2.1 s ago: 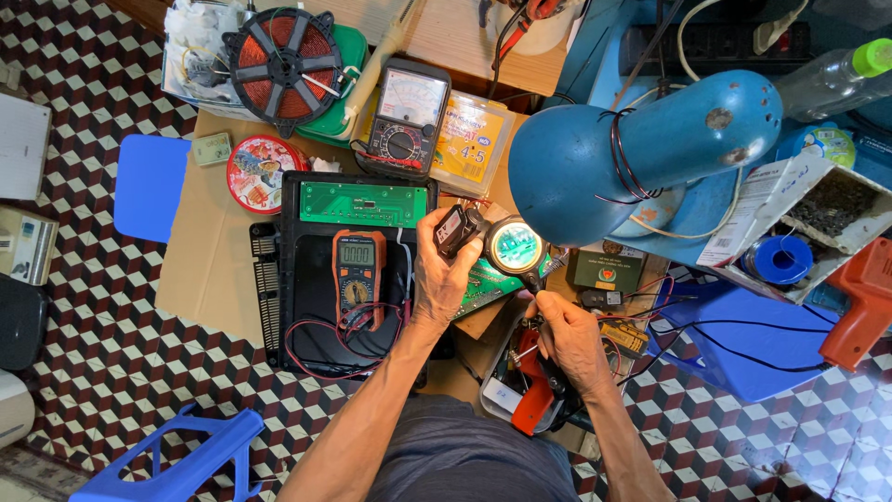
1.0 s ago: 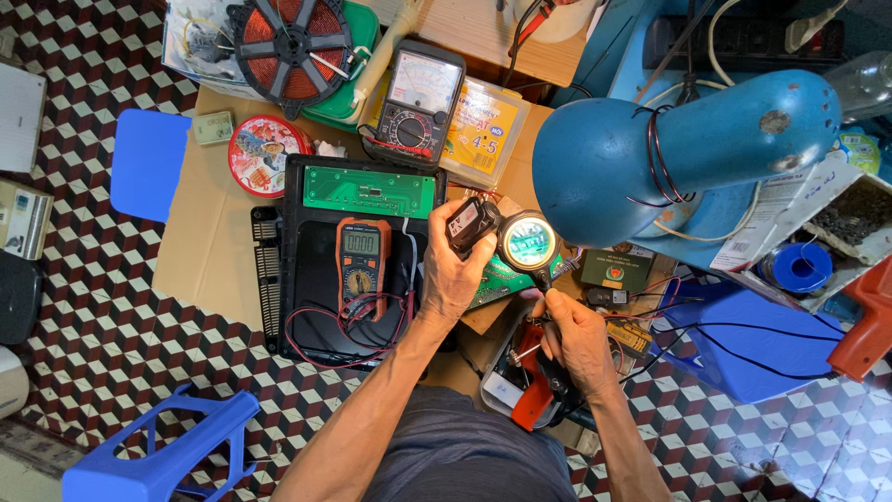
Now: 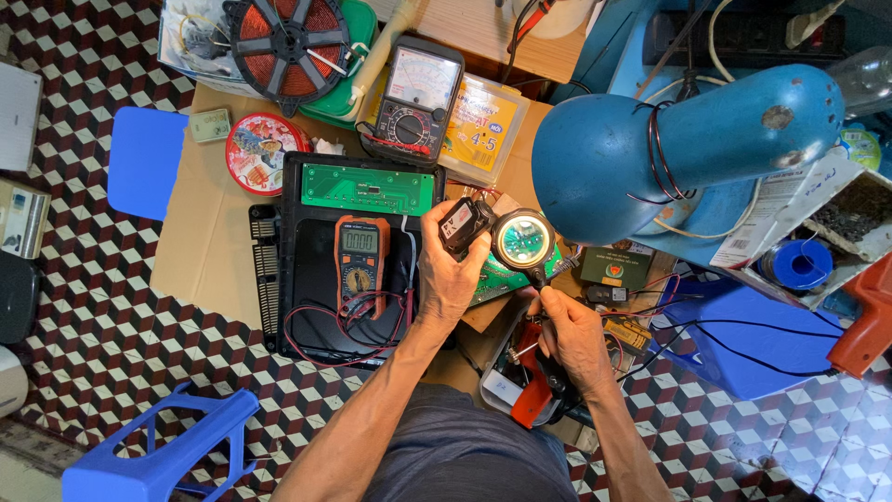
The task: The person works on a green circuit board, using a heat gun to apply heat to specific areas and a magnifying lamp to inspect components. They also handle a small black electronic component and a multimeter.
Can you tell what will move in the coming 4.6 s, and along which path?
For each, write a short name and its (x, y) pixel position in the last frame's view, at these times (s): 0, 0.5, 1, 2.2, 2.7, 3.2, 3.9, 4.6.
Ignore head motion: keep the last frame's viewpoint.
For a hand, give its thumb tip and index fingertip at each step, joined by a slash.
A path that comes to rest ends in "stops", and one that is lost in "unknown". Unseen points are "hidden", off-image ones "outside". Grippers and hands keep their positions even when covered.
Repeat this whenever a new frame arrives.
small black headlamp flashlight: (464, 224) (466, 226) (479, 231) (520, 372) (493, 359) (494, 368) (337, 331) (225, 249)
magnifying glass with black stand: (524, 244) (525, 246) outside hidden hidden hidden hidden hidden
left hand: (486, 237)/(456, 206) (480, 236)/(452, 205) (500, 235)/(464, 199) (488, 361)/(502, 334) (467, 351)/(476, 333) (466, 360)/(481, 339) (330, 329)/(338, 308) (249, 251)/(218, 236)
right hand: (549, 291)/(531, 315) (547, 293)/(527, 314) outside/(866, 413) outside unknown

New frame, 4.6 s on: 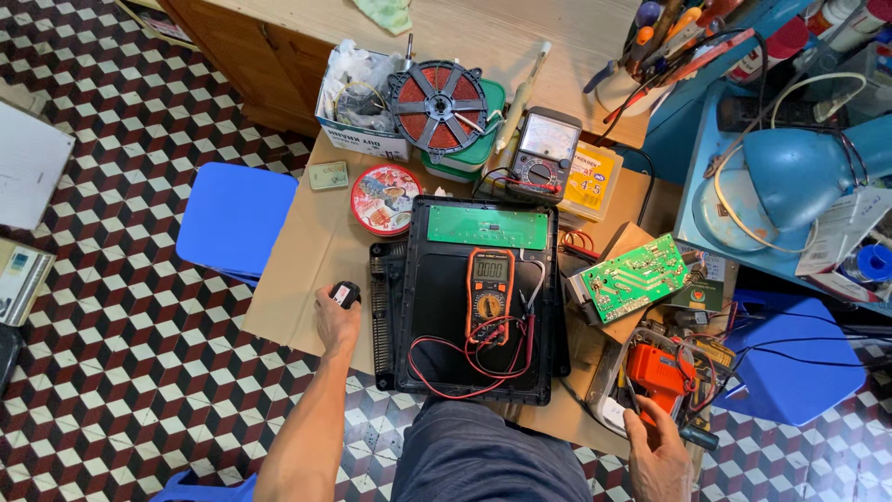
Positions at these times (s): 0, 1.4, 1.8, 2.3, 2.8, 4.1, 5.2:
green circuit board with heat sink: (631, 278) (631, 278) (631, 278) (631, 278) (617, 269) (621, 272) (613, 273)
orange digital multimeter: (489, 294) (459, 299) (460, 290) (468, 299) stops
left hand: (359, 300)/(329, 285) (447, 301)/(443, 297) (448, 297)/(439, 293) (561, 327)/(540, 286) (600, 324)/(567, 262) (588, 307)/(568, 247) (574, 270)/(565, 261)
right hand: (631, 415)/(642, 399) (579, 418)/(587, 407) (575, 434)/(582, 420) (644, 370)/(638, 362) (655, 304)/(651, 293) (688, 311)/(678, 313) (675, 310)/(666, 310)

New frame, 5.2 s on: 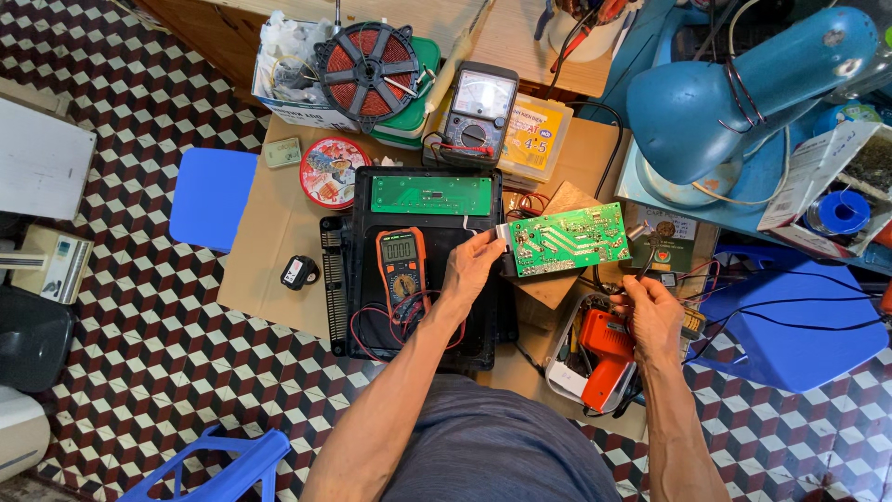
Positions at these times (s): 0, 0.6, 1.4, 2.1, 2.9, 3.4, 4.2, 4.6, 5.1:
green circuit board with heat sink: (564, 240) (579, 253) (581, 262) (581, 267) (580, 266) (581, 266) (584, 262) (584, 241) (572, 234)
left hand: (501, 241)/(502, 230) (512, 253)/(508, 234) (511, 264)/(516, 239) (511, 268)/(518, 244) (510, 268)/(516, 244) (511, 268)/(517, 245) (512, 263)/(516, 240) (518, 233)/(513, 218) (471, 263)/(468, 243)
right hand: (629, 278)/(624, 278) (637, 277)/(633, 270) (643, 278)/(638, 274) (643, 279)/(640, 271) (643, 276)/(638, 271) (644, 278)/(639, 272) (650, 274)/(645, 270) (656, 263)/(652, 267) (654, 273)/(648, 271)

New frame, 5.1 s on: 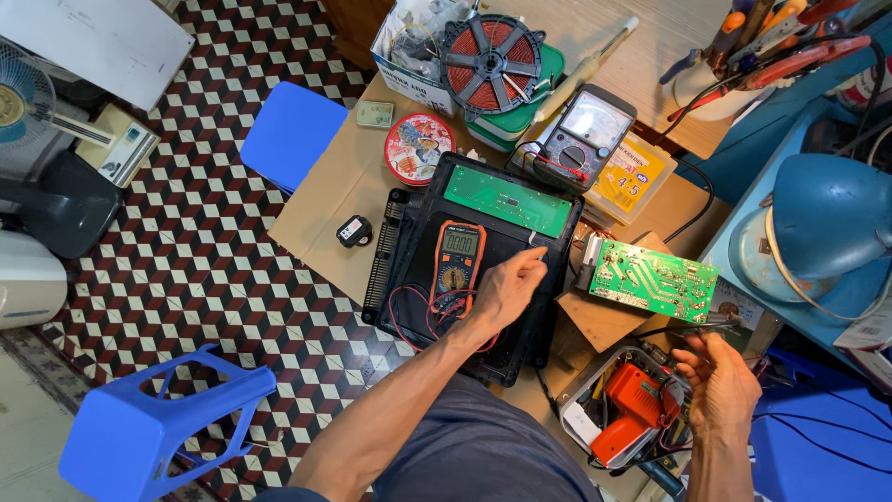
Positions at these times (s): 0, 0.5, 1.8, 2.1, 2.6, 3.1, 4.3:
left hand: (539, 270)/(539, 251) (417, 264)/(423, 279) (409, 297)/(420, 254) stops
right hand: (713, 340)/(705, 336) (650, 367)/(642, 358) (480, 376)/(510, 347) stops

